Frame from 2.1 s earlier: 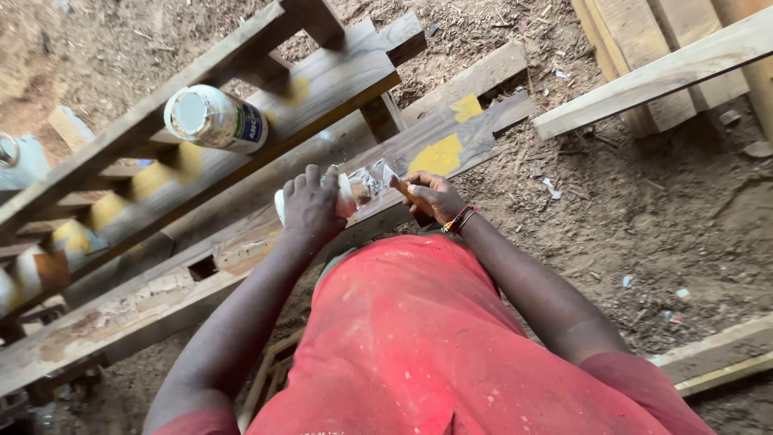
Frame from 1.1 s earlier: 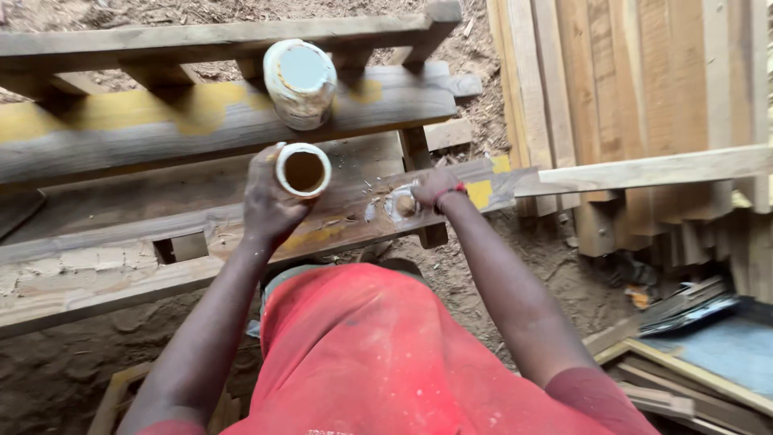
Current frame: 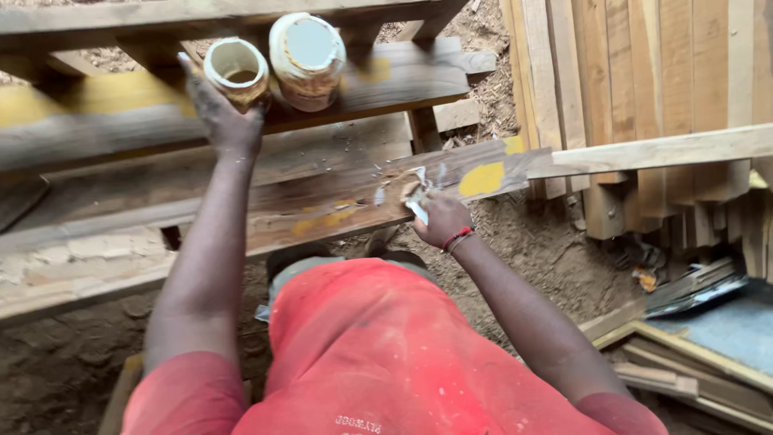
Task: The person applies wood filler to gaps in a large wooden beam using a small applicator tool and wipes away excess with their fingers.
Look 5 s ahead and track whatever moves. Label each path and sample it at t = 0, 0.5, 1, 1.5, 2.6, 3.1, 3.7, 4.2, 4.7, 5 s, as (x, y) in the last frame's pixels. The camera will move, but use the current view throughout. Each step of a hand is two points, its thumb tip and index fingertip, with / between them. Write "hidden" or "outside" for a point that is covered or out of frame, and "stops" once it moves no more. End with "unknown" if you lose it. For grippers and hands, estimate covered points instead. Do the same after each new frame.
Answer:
small orange and white scraper: (418, 209) (402, 215) (406, 204) (428, 184) (426, 174) (435, 168) (414, 193) (439, 166) (430, 186) (434, 183)
left hand: (262, 103)/(180, 63) (299, 189)/(258, 168) (341, 228)/(330, 201) (350, 211)/(350, 198) (323, 216)/(322, 204) (331, 208)/(329, 195) (353, 207)/(357, 193) (352, 207)/(353, 195) (347, 202)/(349, 187) (342, 197)/(344, 184)
right hand: (419, 219)/(421, 203) (408, 235)/(402, 216) (404, 217)/(411, 200) (422, 197)/(432, 191) (430, 179)/(435, 186) (440, 170)/(441, 179) (406, 204)/(417, 189) (435, 165)/(454, 166) (431, 169)/(423, 177) (444, 165)/(430, 169)

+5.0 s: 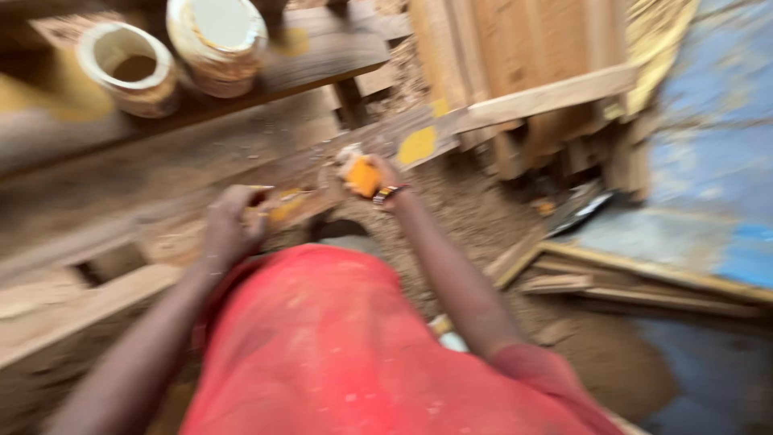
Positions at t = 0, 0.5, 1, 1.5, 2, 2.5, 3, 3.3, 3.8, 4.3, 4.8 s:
small orange and white scraper: (361, 175) (350, 176) (342, 172) (344, 201) (353, 181) (361, 164) (343, 199) (359, 162) (320, 180) (361, 180) (322, 178)
left hand: (268, 205)/(268, 190) (277, 196)/(278, 182) (271, 209)/(270, 195) (273, 210)/(274, 196) (263, 209)/(264, 195) (257, 214)/(258, 199) (272, 201)/(273, 187) (268, 199)/(268, 183) (267, 189)/(266, 173) (246, 193)/(245, 178) (255, 183)/(255, 169)
right hand: (369, 156)/(355, 161) (346, 190)/(350, 178) (341, 179)/(347, 168) (341, 209)/(350, 196) (353, 181)/(362, 185) (364, 167)/(369, 171) (342, 208)/(348, 193) (358, 148)/(380, 152) (318, 188)/(332, 188) (351, 172)/(342, 174) (322, 190)/(321, 173)

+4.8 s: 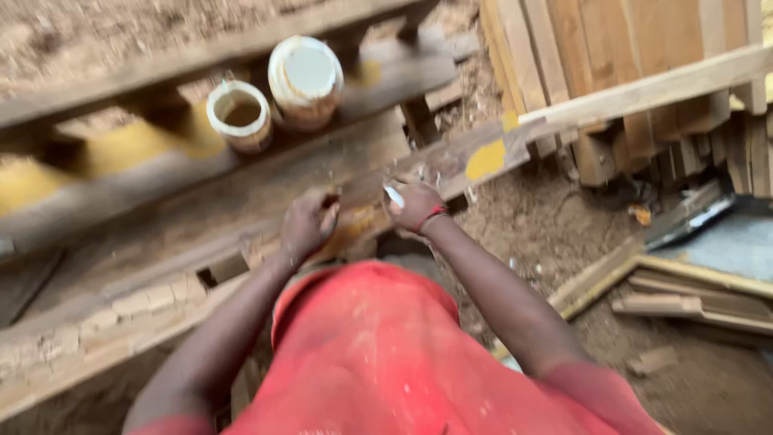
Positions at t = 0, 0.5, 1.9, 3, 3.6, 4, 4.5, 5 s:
small orange and white scraper: (395, 195) (416, 207) (441, 160) (376, 208) (378, 191) (467, 200) (530, 196) (528, 200)
left hand: (336, 206)/(337, 194) (353, 214)/(355, 199) (338, 223)/(337, 210) (338, 217)/(337, 204) (311, 218)/(314, 205) (366, 230)/(356, 188) (460, 233)/(476, 206) (457, 235)/(467, 209)
right hand: (395, 206)/(394, 189) (408, 211)/(412, 197) (442, 154)/(448, 159) (395, 206)/(399, 202) (388, 200)/(394, 192) (465, 185)/(454, 186) (541, 181)/(521, 173) (545, 187)/(519, 177)

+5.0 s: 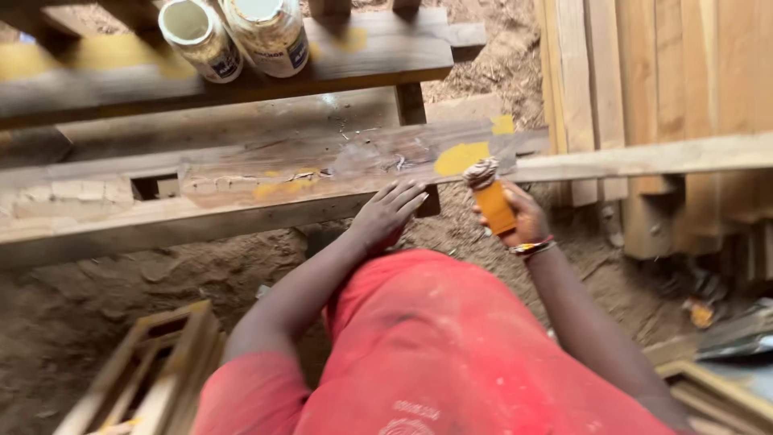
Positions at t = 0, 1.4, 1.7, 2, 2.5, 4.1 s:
small orange and white scraper: (492, 202) (264, 208) (197, 206) (178, 246) (126, 262) (55, 303)
left hand: (409, 221)/(424, 195) (210, 227)/(211, 215) (56, 247)/(55, 232) (46, 272)/(28, 249) (38, 254)/(1, 208) outside
right hand: (510, 190)/(488, 176) (264, 196)/(261, 178) (196, 195)/(193, 183) (177, 231)/(174, 219) (120, 252)/(128, 235) (60, 297)/(74, 276)

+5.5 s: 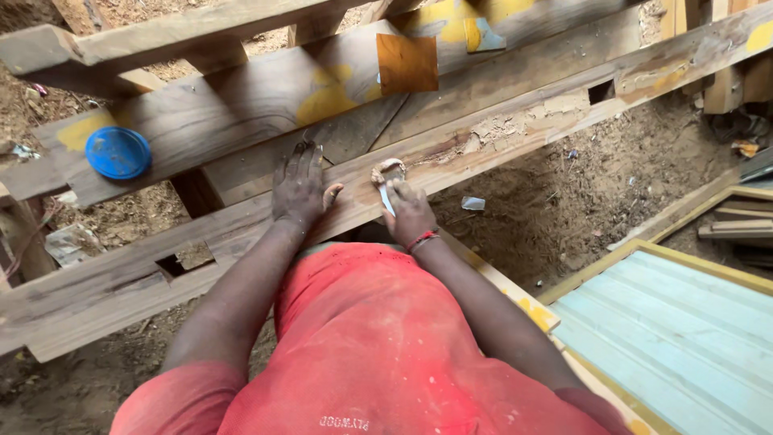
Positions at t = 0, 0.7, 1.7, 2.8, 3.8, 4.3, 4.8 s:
small orange and white scraper: (386, 195) (398, 182) (422, 173) (416, 156) (453, 167) (425, 175) (438, 173)
left hand: (342, 188)/(316, 147) (342, 184)/(317, 145) (342, 186)/(322, 149) (335, 182)/(314, 144) (338, 170)/(317, 136) (338, 174)/(320, 138) (374, 149)/(360, 116)
right hand: (384, 212)/(386, 186) (399, 196)/(398, 181) (420, 188)/(422, 164) (415, 154)/(427, 161) (447, 175)/(462, 166) (423, 182)/(428, 167) (432, 177)/(429, 169)

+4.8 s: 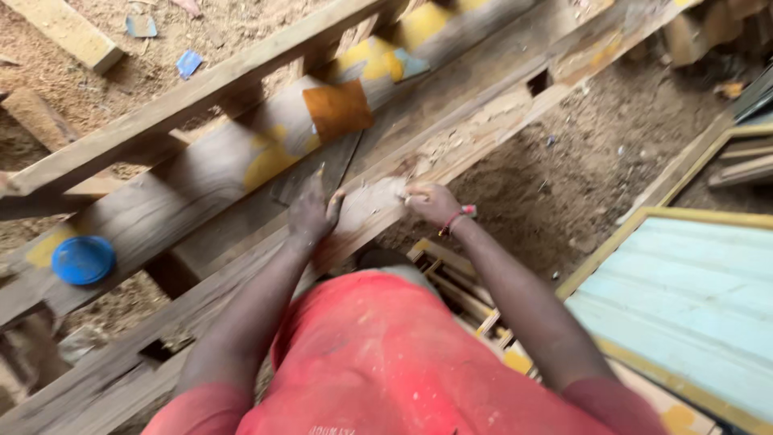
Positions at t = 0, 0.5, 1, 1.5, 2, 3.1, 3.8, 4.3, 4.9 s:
small orange and white scraper: (413, 195) (427, 185) (429, 176) (446, 178) (443, 178) (430, 181) (394, 206) (409, 210) (387, 201)
left hand: (343, 192)/(321, 164) (351, 197)/(328, 163) (352, 209)/(329, 174) (349, 201)/(323, 168) (412, 222)/(375, 194) (400, 280)/(375, 268) (433, 323)/(421, 316) (456, 310)/(446, 302) (453, 316)/(444, 309)
right hand: (408, 201)/(405, 192) (421, 195)/(431, 188) (423, 185)/(431, 173) (447, 188)/(439, 179) (451, 197)/(446, 178) (438, 169)/(425, 184) (401, 191)/(397, 205) (408, 204)/(405, 212) (388, 199)/(383, 210)

